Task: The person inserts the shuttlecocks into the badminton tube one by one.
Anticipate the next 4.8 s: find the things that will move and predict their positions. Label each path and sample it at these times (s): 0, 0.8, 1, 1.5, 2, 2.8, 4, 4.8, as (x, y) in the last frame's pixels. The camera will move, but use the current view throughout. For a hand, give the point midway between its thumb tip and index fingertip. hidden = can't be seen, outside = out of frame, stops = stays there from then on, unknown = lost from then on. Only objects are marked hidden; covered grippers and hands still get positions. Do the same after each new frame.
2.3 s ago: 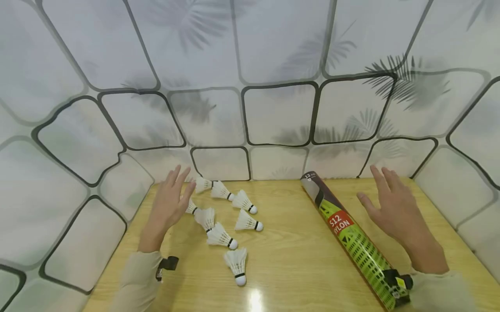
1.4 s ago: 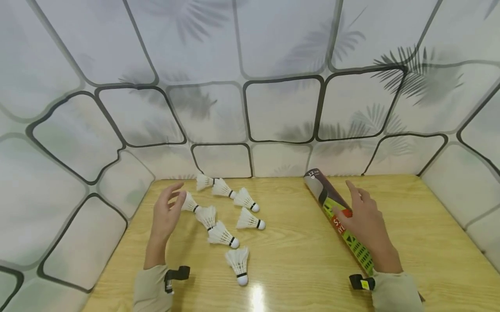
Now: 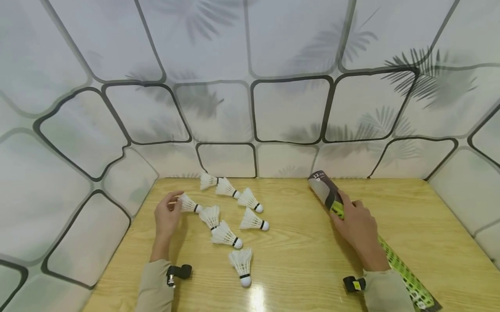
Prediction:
shuttlecock tube: (359, 232) (364, 216) (368, 213) (367, 213) (368, 216) (360, 221) (347, 228) (347, 230)
white shuttlecock: (188, 205) (191, 200) (191, 197) (193, 189) (200, 182) (220, 173) (258, 178) (270, 179)
left hand: (181, 196) (181, 195) (181, 192) (182, 185) (187, 183) (206, 174) (247, 181) (267, 189)
right hand: (335, 201) (340, 186) (345, 185) (343, 187) (345, 192) (334, 199) (317, 211) (315, 213)

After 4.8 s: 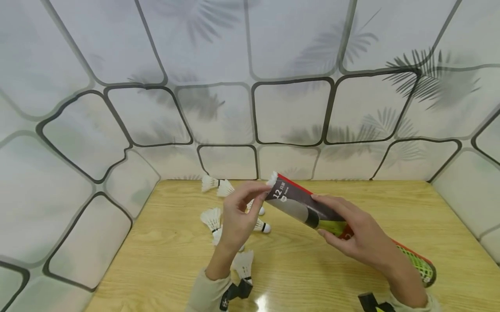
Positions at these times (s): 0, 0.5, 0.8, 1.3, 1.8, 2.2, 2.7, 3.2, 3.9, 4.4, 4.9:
white shuttlecock: (212, 220) (212, 220) (212, 220) (212, 220) (212, 220) (212, 220) (212, 220) (211, 220) (206, 210) (210, 197) (218, 183)
left hand: (268, 191) (270, 193) (270, 193) (266, 190) (236, 184) (222, 190) (214, 200) (214, 211) (203, 201) (203, 190) (210, 178)
right hand: (316, 215) (317, 214) (317, 214) (318, 214) (321, 212) (322, 212) (323, 211) (324, 210) stops

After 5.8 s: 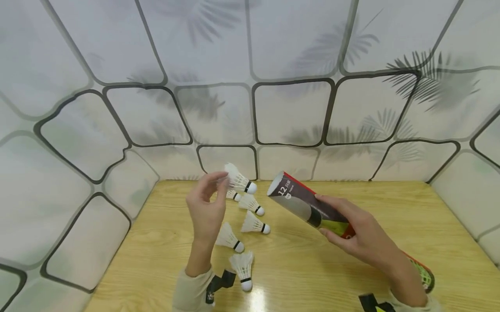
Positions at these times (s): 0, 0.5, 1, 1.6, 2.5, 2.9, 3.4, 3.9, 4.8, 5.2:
shuttlecock tube: (350, 232) (343, 235) (341, 234) (344, 235) (345, 235) (347, 232) (354, 230) (359, 229) (366, 230) (365, 229)
white shuttlecock: (240, 180) (251, 183) (264, 185) (270, 183) (270, 183) hidden hidden hidden hidden hidden
white shuttlecock: (243, 270) (243, 270) (243, 270) (243, 270) (243, 270) (243, 270) (243, 270) (246, 269) (258, 232) (257, 203)
left hand: (228, 177) (241, 181) (262, 189) (267, 190) (266, 190) (258, 191) (248, 223) (252, 257) (256, 221) (251, 196)
right hand: (318, 214) (311, 217) (309, 217) (312, 217) (312, 216) (316, 215) (322, 212) (327, 210) (335, 208) (334, 208)

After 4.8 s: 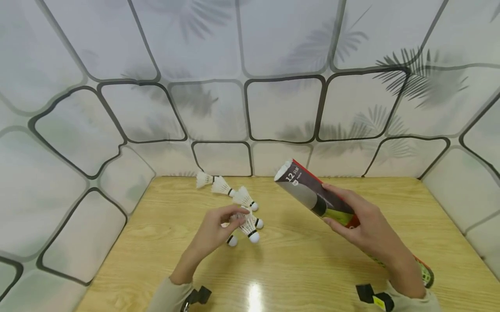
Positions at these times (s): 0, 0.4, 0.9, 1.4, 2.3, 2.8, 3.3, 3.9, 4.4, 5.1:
shuttlecock tube: (353, 224) (352, 223) (348, 223) (337, 226) (332, 230) (331, 230) (332, 229) (335, 229) (337, 226) (344, 225)
white shuttlecock: (248, 226) (247, 198) (247, 182) (235, 176) (255, 177) (253, 177) (258, 177) (262, 178) hidden hidden
left hand: (248, 216) (242, 191) (239, 176) (226, 173) (252, 182) (248, 181) (257, 184) (260, 184) (252, 181) (246, 198)
right hand: (324, 203) (323, 203) (320, 205) (308, 209) (301, 212) (300, 212) (301, 212) (303, 212) (307, 209) (314, 206)

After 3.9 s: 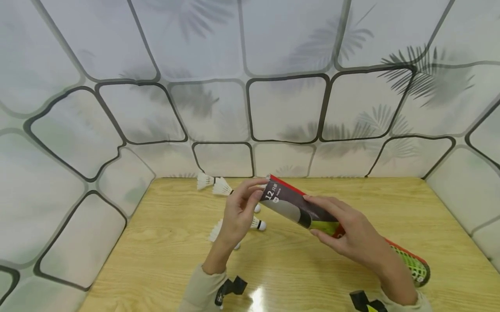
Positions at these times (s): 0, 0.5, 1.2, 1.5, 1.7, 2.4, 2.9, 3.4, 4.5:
shuttlecock tube: (341, 231) (343, 229) (350, 227) (351, 226) (352, 227) (355, 226) (356, 225) (352, 228) (337, 234)
white shuttlecock: (257, 224) (257, 224) (257, 224) (257, 224) (253, 219) (257, 210) (254, 193) (243, 183) (251, 188)
left hand: (264, 186) (255, 183) (249, 200) (250, 204) (252, 208) (253, 203) (247, 187) (238, 181) (250, 186)
right hand: (308, 215) (312, 212) (320, 209) (320, 208) (320, 207) (323, 206) (323, 206) (320, 208) (306, 215)

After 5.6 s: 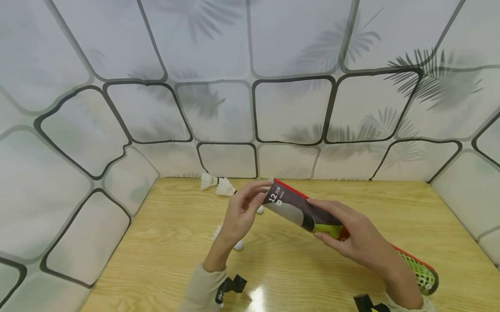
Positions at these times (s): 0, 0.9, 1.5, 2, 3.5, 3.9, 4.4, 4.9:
shuttlecock tube: (345, 236) (347, 235) (360, 230) (364, 230) (353, 233) stops
white shuttlecock: (226, 238) (226, 238) (226, 238) (238, 238) (263, 177) (274, 177) (276, 180) (286, 179)
left hand: (267, 189) (266, 188) (230, 201) (229, 223) (246, 177) (260, 180) (268, 184) (277, 186)
right hand: (311, 218) (313, 216) (329, 210) (332, 209) (322, 212) (315, 215) stops

